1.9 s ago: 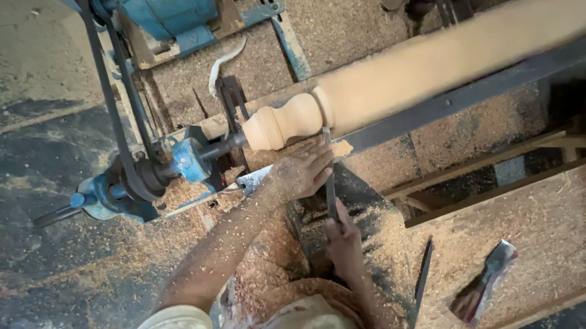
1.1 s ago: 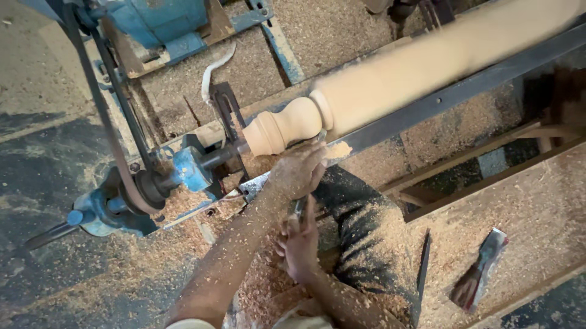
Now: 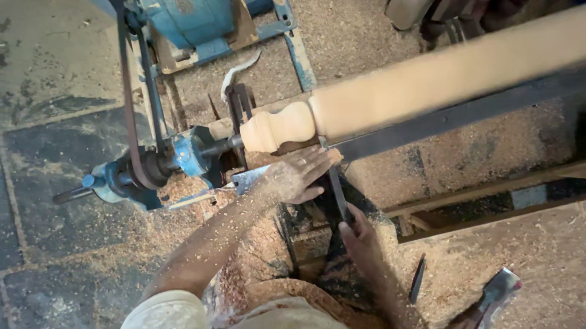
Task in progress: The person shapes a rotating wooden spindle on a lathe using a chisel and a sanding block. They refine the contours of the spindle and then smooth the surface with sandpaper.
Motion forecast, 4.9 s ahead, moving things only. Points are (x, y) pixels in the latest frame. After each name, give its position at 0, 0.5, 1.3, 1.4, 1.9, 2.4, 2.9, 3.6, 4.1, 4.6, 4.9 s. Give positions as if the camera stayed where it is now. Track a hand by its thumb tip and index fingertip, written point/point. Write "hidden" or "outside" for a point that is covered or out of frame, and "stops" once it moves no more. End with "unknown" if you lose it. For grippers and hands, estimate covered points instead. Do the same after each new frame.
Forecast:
narrow flat steel chisel: (338, 192) (349, 175) (317, 201) (321, 201) (322, 191) (323, 192) (293, 206) (358, 201) (317, 206) stops
left hand: (320, 190)/(328, 160) (316, 188)/(331, 155) (294, 202)/(305, 177) (295, 199)/(307, 173) (297, 199)/(306, 167) (301, 193)/(309, 167) (282, 193)/(292, 175) (351, 220)/(350, 215) (290, 187)/(305, 173) (292, 186)/(306, 169) (291, 184)/(301, 167)
right hand: (341, 224)/(343, 203) (370, 201)/(366, 188) (322, 229)/(318, 230) (334, 223)/(324, 231) (334, 213)/(330, 202) (331, 219)/(335, 208) (291, 234)/(290, 221) (353, 246)/(359, 236) (325, 240)/(324, 233) (326, 237)/(321, 226) (325, 235)/(321, 215)

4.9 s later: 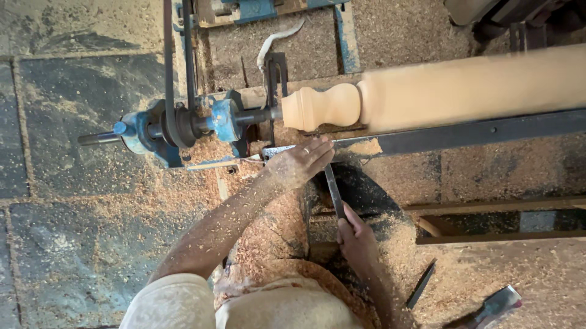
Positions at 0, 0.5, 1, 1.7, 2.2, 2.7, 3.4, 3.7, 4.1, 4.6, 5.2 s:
narrow flat steel chisel: (334, 192) (335, 188) (339, 187) (326, 191) (338, 190) (378, 290) (377, 283) hidden hidden hidden hidden
wide-blade chisel with wooden handle: (487, 311) (487, 311) (487, 311) (487, 311) (487, 311) (487, 311) (471, 313) (444, 272) (338, 180) (342, 175) (342, 172)
left hand: (315, 166)/(329, 150) (318, 163)/(331, 147) (316, 162)/(331, 147) (314, 159)/(323, 147) (311, 154)/(314, 138) (261, 186)/(259, 172) (277, 176)/(272, 156) (261, 167)/(254, 148) (286, 179)/(313, 163) (297, 183)/(313, 160) (291, 181)/(312, 158)
right hand: (340, 221)/(338, 201) (341, 219)/(343, 200) (341, 216)/(342, 195) (325, 220)/(330, 201) (344, 221)/(343, 208) (381, 324)/(384, 321) (438, 317)/(446, 316) (411, 286)/(420, 275) (350, 215)/(358, 193) (356, 208)/(360, 184) (358, 206)/(365, 182)

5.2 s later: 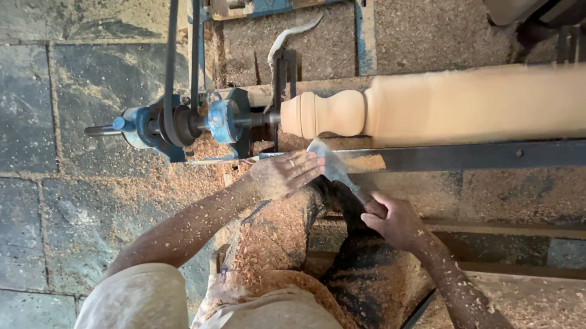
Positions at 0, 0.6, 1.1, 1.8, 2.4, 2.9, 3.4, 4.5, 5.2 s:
wide-blade chisel with wooden handle: (351, 184) (352, 182) (357, 178) (336, 187) (323, 194) (332, 189) (342, 187) (323, 191) (294, 211)
left hand: (299, 186)/(320, 166) (296, 184)/(320, 166) (301, 185)/(324, 166) (310, 175)/(318, 155) (311, 170)/(314, 152) (308, 169)/(318, 152) (305, 177)/(318, 157) (310, 170)/(313, 148) (312, 193)/(323, 171)
right hand: (365, 219)/(376, 194) (366, 216)/(376, 191) (375, 209)/(385, 186) (345, 227)/(353, 204) (319, 230)/(340, 210) (332, 227)/(346, 207) (353, 225)/(361, 200) (319, 226)/(335, 202) (288, 220)/(288, 213)

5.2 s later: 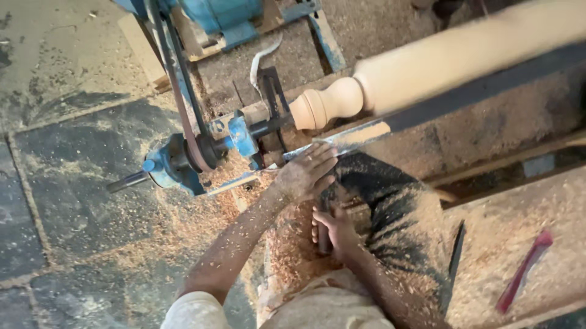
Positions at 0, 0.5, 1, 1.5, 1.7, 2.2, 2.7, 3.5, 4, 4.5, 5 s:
wide-blade chisel with wooden handle: (324, 199) (313, 192) (307, 187) (303, 190) (306, 188) (324, 186) (342, 177) (326, 186) (308, 189) (305, 186) (331, 184)
left hand: (332, 180)/(335, 158) (329, 167)/(334, 150) (318, 147)/(310, 142) (315, 148)/(309, 142) (313, 147)/(309, 139) (318, 145)/(316, 141) (328, 147)/(314, 139) (317, 142)/(315, 140) (317, 144)/(317, 140) (314, 144)/(315, 138) (321, 144)/(316, 142)
right hand: (317, 213)/(313, 209) (298, 203)/(303, 200) (288, 205)/(294, 197) (284, 208)/(288, 205) (287, 206)/(293, 204) (311, 204)/(321, 178) (335, 204)/(340, 198) (312, 205)/(322, 197) (286, 199)/(291, 199) (284, 199)/(289, 197) (317, 204)/(322, 193)

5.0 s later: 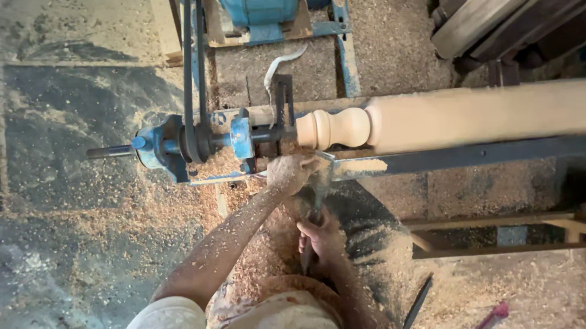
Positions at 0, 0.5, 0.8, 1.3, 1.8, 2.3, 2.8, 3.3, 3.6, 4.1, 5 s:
wide-blade chisel with wooden handle: (317, 207) (335, 202) (341, 197) (347, 203) (346, 197) (346, 195) (348, 205) (346, 207) (348, 194) (350, 189) (338, 198)
left hand: (318, 165)/(313, 161) (322, 169)/(310, 160) (322, 170)/(307, 164) (322, 176)/(313, 155) (320, 196)/(330, 173) (322, 185)/(329, 169) (305, 203)/(332, 192) (299, 220)/(322, 189) (301, 205)/(320, 179) (305, 196)/(326, 178) (320, 191)/(317, 175)
right hand: (299, 223)/(306, 213) (325, 227)/(333, 222) (339, 225)/(341, 216) (348, 222)/(345, 219) (345, 212)/(340, 213) (345, 209)/(340, 205) (348, 221)/(361, 205) (351, 234)/(361, 218) (360, 226)/(363, 198) (366, 217)/(368, 195) (344, 231)/(349, 205)

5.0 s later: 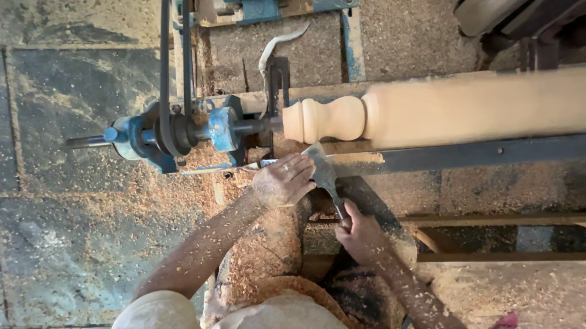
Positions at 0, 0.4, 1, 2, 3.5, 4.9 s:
wide-blade chisel with wooden handle: (333, 194) (323, 196) (299, 203) (299, 194) (298, 190) (447, 322)
left hand: (312, 186)/(310, 168) (311, 179)/(308, 164) (278, 190)/(288, 170) (283, 181)/(297, 164) (285, 180)/(297, 159) (282, 218)/(279, 209)
right hand: (339, 228)/(347, 201) (318, 230)/(331, 207) (280, 233)/(295, 209) (276, 221)/(297, 200) (282, 216)/(302, 194) (364, 322)/(366, 323)

